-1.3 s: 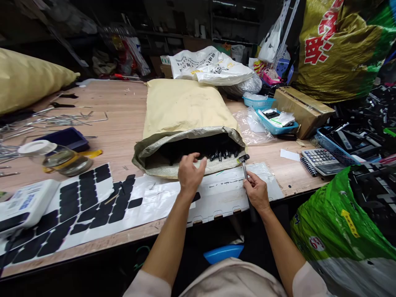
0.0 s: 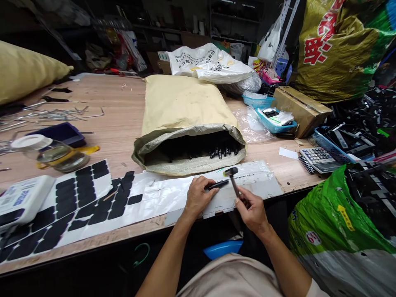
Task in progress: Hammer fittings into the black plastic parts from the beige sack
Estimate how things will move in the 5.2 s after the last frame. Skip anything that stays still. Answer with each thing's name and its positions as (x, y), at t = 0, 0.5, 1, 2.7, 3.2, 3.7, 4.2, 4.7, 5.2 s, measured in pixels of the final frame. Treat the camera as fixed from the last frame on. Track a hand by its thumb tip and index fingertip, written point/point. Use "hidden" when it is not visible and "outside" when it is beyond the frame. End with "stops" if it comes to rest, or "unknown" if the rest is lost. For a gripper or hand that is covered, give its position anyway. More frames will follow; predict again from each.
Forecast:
small hammer: (236, 189) (225, 198) (233, 190) (248, 173) (244, 172) (245, 171) (244, 173) (240, 185) (227, 197)
right hand: (237, 199)/(235, 186) (230, 209)/(223, 193) (236, 200)/(232, 186) (245, 176)/(244, 168) (244, 176)/(242, 170) (244, 175)/(241, 169) (243, 176)/(241, 169) (240, 195)/(238, 183) (233, 207)/(226, 192)

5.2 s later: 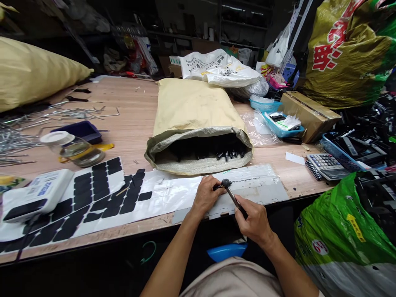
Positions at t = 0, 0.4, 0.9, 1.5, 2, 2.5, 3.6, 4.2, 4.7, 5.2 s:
small hammer: (233, 199) (238, 193) (262, 169) (260, 170) (260, 170) (260, 171) (253, 183) (241, 197) (254, 178) (263, 168)
left hand: (224, 187)/(220, 189) (224, 187)/(221, 188) (216, 186)/(217, 190) (229, 233)/(230, 227) (240, 242)/(240, 241) (198, 152)/(196, 157) (226, 188)/(226, 185) (226, 188)/(226, 188) stops
right hand: (239, 209)/(232, 194) (243, 203)/(238, 189) (261, 171)/(258, 168) (259, 172)/(257, 168) (259, 172)/(257, 167) (258, 172)/(256, 167) (254, 192)/(252, 179) (245, 207)/(239, 192) (254, 185)/(252, 176) (263, 169)/(260, 166)

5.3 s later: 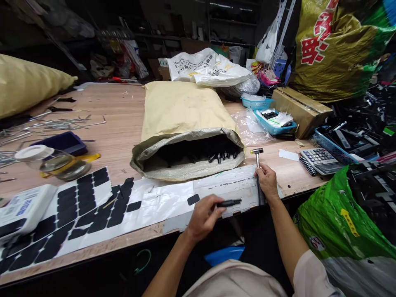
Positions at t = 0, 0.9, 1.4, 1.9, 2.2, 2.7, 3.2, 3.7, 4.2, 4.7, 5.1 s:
small hammer: (258, 167) (255, 168) (255, 168) (263, 167) (235, 191) (227, 198) (237, 189) (260, 166) stops
black plastic part: hidden hidden (191, 163) (217, 188) (217, 189) (216, 188) (218, 188) (218, 186) (213, 229) hidden hidden
left hand: (222, 209)/(223, 205) (194, 157)/(193, 161) (194, 166)/(190, 168) (217, 190)/(217, 186) (216, 191)/(218, 186) (216, 192)/(217, 189) (217, 192)/(217, 188) (216, 192)/(217, 190) (215, 236)/(217, 228) (209, 176)/(206, 171) (177, 162)/(170, 160)
right hand: (256, 168)/(253, 165) (254, 168)/(251, 165) (254, 168)/(251, 165) (260, 171)/(261, 162) (240, 201)/(236, 186) (234, 209)/(226, 193) (240, 198)/(236, 184) (258, 166)/(256, 169) stops

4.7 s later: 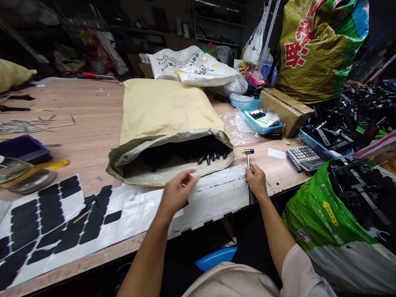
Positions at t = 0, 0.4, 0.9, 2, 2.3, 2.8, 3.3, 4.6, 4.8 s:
small hammer: (249, 167) (247, 166) (248, 166) (226, 187) (216, 195) (219, 195) (245, 165) (249, 167) (249, 167)
black plastic part: hidden hidden hidden (203, 189) (202, 188) (203, 188) (204, 188) (215, 247) (210, 239)
left hand: (198, 179)/(195, 174) (163, 166)/(155, 164) (158, 165)/(144, 161) (204, 190)/(206, 185) (204, 191)/(205, 188) (205, 191)/(206, 187) (204, 191)/(206, 187) (215, 250)/(219, 248) (211, 243)/(214, 239)
right hand: (247, 168)/(244, 167) (247, 167)/(244, 168) (247, 167)/(244, 170) (229, 197)/(225, 182) (221, 207)/(213, 192) (225, 206)/(217, 191) (242, 169)/(241, 162) (246, 167)/(244, 165) (246, 167)/(244, 165)

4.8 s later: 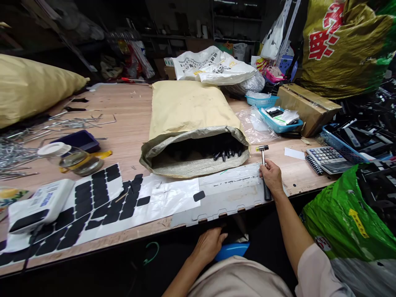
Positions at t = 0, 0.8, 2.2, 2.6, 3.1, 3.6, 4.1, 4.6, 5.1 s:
small hammer: (264, 165) (263, 165) (264, 166) (265, 177) (240, 194) (234, 195) (239, 193) (267, 170) (266, 170)
black plastic part: hidden hidden (223, 184) (223, 183) (222, 184) (221, 183) (223, 183) (223, 184) (232, 239)
left hand: (224, 235)/(227, 232) (197, 152)/(195, 153) (224, 186)/(224, 181) (224, 186)/(225, 182) (224, 185)/(225, 182) (223, 186)/(226, 183) (224, 185)/(225, 182) (223, 185)/(225, 182) (230, 243)/(232, 240)
right hand: (260, 165)/(259, 163) (260, 165)/(258, 163) (261, 165)/(259, 162) (262, 180)/(263, 171) (243, 203)/(239, 189) (239, 204)/(231, 190) (242, 200)/(236, 187) (265, 167)/(264, 162) (264, 168)/(263, 162)

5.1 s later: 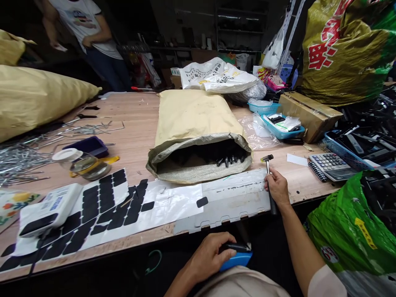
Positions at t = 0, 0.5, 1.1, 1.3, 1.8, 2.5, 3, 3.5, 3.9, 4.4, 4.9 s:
small hammer: (269, 176) (268, 175) (268, 174) (268, 175) (269, 177) (238, 199) (246, 189) (264, 174) stops
black plastic part: hidden hidden hidden (207, 166) (227, 188) (226, 188) (227, 188) (238, 232) hidden hidden hidden
black plastic part: hidden hidden hidden hidden hidden hidden hidden hidden hidden (219, 162) (221, 182)
left hand: (233, 251)/(236, 248) (238, 245)/(241, 241) (209, 160)/(206, 162) (209, 172)/(208, 171) (226, 192)/(227, 186) (226, 192)/(227, 188) (226, 192)/(227, 188) (236, 236)/(238, 233) (224, 251)/(228, 238) (221, 165)/(219, 163) (219, 184)/(218, 181)
right hand: (266, 174)/(265, 168) (266, 175)/(265, 168) (267, 174)/(266, 167) (267, 174)/(266, 167) (266, 181)/(265, 170) (244, 208)/(236, 194) (249, 196)/(244, 184) (264, 173)/(261, 168) stops

